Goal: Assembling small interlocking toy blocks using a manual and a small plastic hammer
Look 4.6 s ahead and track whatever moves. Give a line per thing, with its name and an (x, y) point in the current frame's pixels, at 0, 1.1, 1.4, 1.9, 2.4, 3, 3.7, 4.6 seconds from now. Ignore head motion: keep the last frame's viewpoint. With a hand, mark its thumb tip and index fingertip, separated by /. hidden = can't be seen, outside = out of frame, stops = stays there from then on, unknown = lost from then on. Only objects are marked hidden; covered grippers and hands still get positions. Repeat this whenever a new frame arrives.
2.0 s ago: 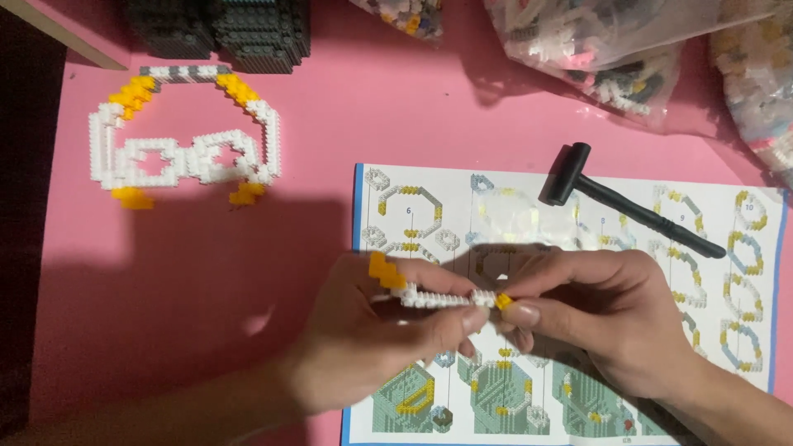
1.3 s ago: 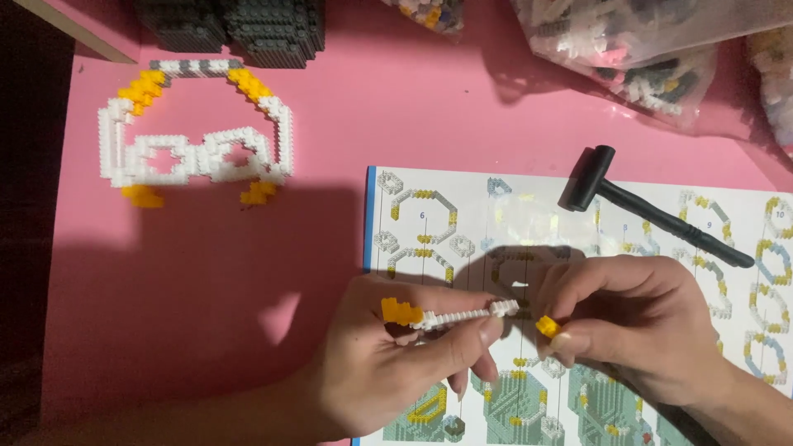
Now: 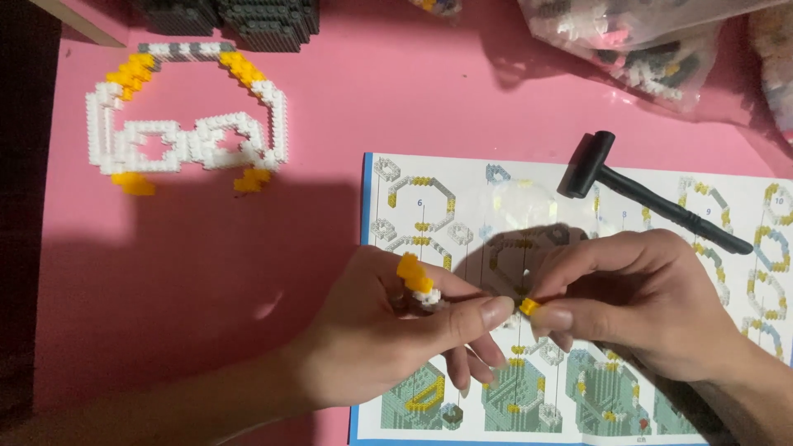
white and yellow block strip: (428, 295) (432, 303) (431, 302) (430, 304) (431, 316) (429, 314) (443, 279) (492, 306)
black plastic hammer: (639, 196) (639, 196) (639, 196) (639, 196) (639, 196) (639, 196) (639, 196) (623, 287)
small yellow block: (528, 306) (520, 329) (518, 326) (518, 329) (518, 341) (512, 330) (525, 302) (517, 294)
left hand: (505, 308)/(513, 326) (505, 317)/(503, 355) (506, 317)/(500, 363) (505, 317)/(490, 369) (505, 330)/(510, 353) (498, 316)/(507, 354) (494, 286)/(475, 248) (498, 418)/(506, 240)
right hand: (543, 321)/(539, 307) (534, 331)/(529, 349) (534, 328)/(526, 347) (534, 333)/(527, 350) (532, 350)/(524, 354) (522, 341)/(517, 338) (533, 308)/(543, 322) (707, 375)/(689, 358)

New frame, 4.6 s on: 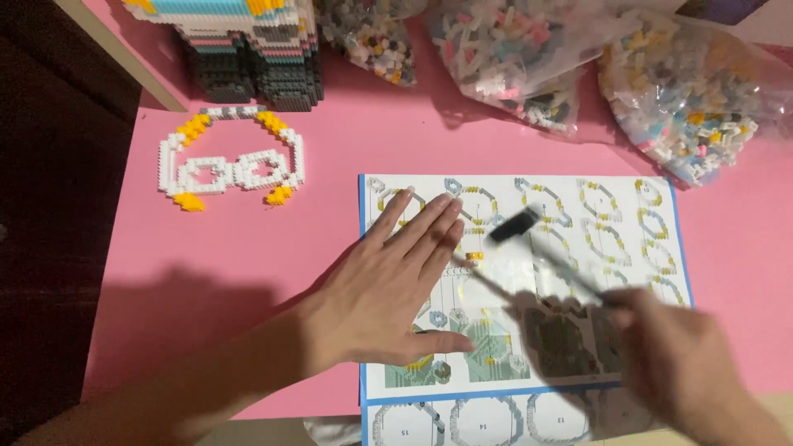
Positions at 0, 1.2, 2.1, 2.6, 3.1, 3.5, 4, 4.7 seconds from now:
white and yellow block strip: (458, 268) (483, 297) (495, 310) (456, 292) (440, 258) (454, 244) stops
black plastic hammer: (558, 264) (578, 253) (558, 218) stops
small yellow block: (475, 256) (493, 292) (504, 304) (491, 288) (466, 246) (464, 236) stops
small yellow block: hidden hidden hidden hidden (539, 261) (481, 237) (477, 241) (475, 240)
left hand: (473, 351)/(462, 221) (485, 295)/(476, 286) (488, 330)/(491, 305) (497, 310)/(482, 290) (470, 272)/(469, 255) (464, 250)/(470, 243) (456, 252)/(462, 246) (455, 254)/(462, 247)
right hand: (622, 315)/(610, 307) (623, 296)/(628, 286) (714, 135)/(718, 146) (745, 145)/(736, 149) (552, 262)/(545, 271) (495, 242)/(480, 233) (490, 235)/(477, 253) (486, 240)/(476, 253)

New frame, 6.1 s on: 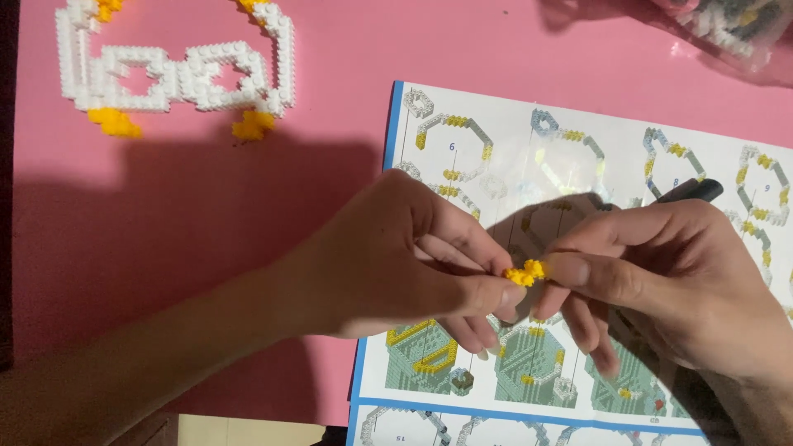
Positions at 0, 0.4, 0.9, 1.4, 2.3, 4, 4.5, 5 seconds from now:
white and yellow block strip: (514, 278) (513, 277) (511, 278) (509, 279) (501, 298) hidden hidden (502, 287)
small yellow block: (517, 276) (515, 276) (513, 277) (511, 279) (502, 297) hidden hidden (508, 286)
small yellow block: (534, 269) (532, 269) (528, 267) (529, 272) (523, 294) hidden hidden hidden
left hand: (515, 306)/(523, 289) (511, 305)/(521, 288) (514, 305)/(523, 289) (510, 306)/(520, 293) (504, 316)/(508, 330) unknown
right hand: (555, 273)/(537, 296) (553, 269)/(531, 294) (552, 274)/(528, 286) (548, 276)/(529, 301) (545, 301)/(524, 301) outside outside outside

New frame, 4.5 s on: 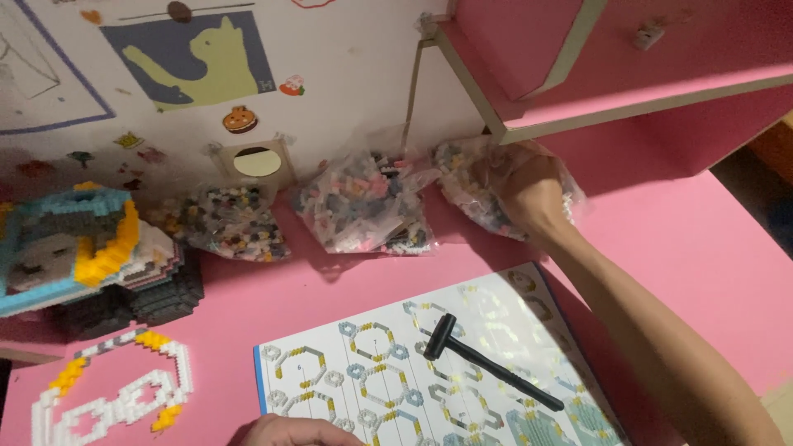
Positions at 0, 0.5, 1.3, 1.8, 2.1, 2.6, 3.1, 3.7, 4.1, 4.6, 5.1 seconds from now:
white and yellow block strip: hidden outside (349, 421) (338, 422) (341, 429) (342, 434) (340, 435) (340, 439) (338, 442) (342, 430) outside
small yellow block: hidden outside (351, 419) (339, 421) (342, 427) (343, 433) (341, 435) (340, 439) (338, 442) (343, 429) hidden
small yellow block: hidden hidden (355, 403) (357, 412) (348, 419) (354, 421) (358, 423) (358, 428) (359, 434) (350, 419) outside
right hand: (488, 164)/(499, 182) (501, 181)/(500, 177) (367, 403)/(346, 394) (367, 415)/(354, 410) (360, 421)/(346, 417) (367, 419)/(351, 417) (371, 420)/(357, 417) (373, 430)/(359, 423) (373, 438)/(361, 430) outside/(355, 413) (508, 377)/(500, 352)

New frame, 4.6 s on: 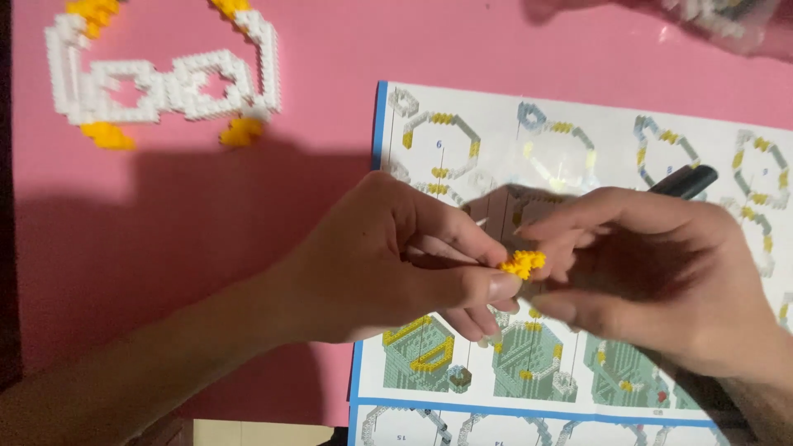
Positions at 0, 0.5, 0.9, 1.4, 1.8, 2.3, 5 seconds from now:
white and yellow block strip: (513, 266) (502, 320) (498, 311) (479, 309) (502, 312) (559, 338) (523, 280)
black plastic hammer: (685, 183) (685, 183) (764, 283) (582, 330) (723, 277) (692, 278) (692, 278)
small yellow block: (533, 259) (547, 321) (538, 293) (520, 297) (541, 290) (584, 349) (556, 265)
left hand: (509, 291)/(522, 282) (527, 344)/(524, 320) (528, 345)/(526, 227) (517, 376)/(553, 192) (529, 356)/(557, 241) (556, 352)/(578, 323) (536, 321)/(544, 297)
right hand: (544, 311)/(530, 249) (722, 290)/(734, 255) (772, 334)/(787, 320) (633, 393)/(627, 371) (727, 350)/(729, 319) outside outside

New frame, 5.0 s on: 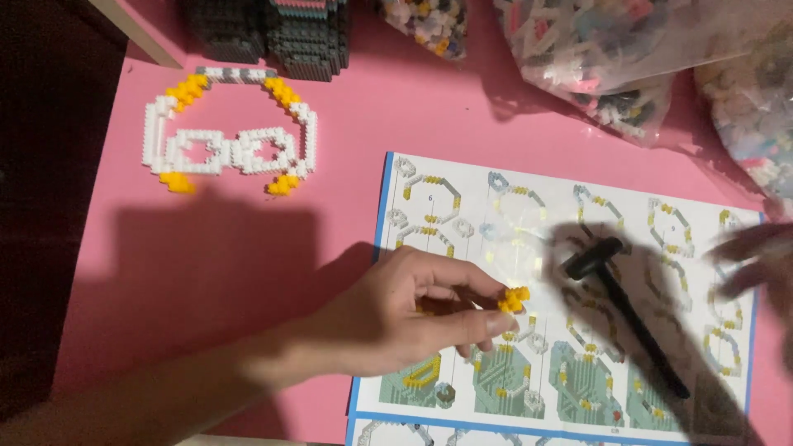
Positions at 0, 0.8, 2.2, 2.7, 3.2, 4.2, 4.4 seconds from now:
white and yellow block strip: (498, 305) (488, 294) (451, 292) (457, 301) (477, 299) (494, 282) (498, 281)
small yellow block: (520, 294) (505, 286) (471, 275) (491, 280) (515, 272) (506, 276) (505, 278)
small yellow block: hidden hidden hidden hidden outside (527, 278) (520, 272)
left hand: (507, 331)/(514, 320) (488, 323)/(501, 305) (459, 279)/(466, 278) (486, 290)/(481, 296) (508, 290)/(511, 291) (496, 302)/(507, 289) (500, 301)/(506, 292)
right hand: (789, 359)/(723, 299) (552, 302)/(545, 280) (781, 66)/(790, 75) (779, 61)/(789, 103) outside/(782, 213) (529, 297)/(527, 274) (527, 291)/(516, 260)

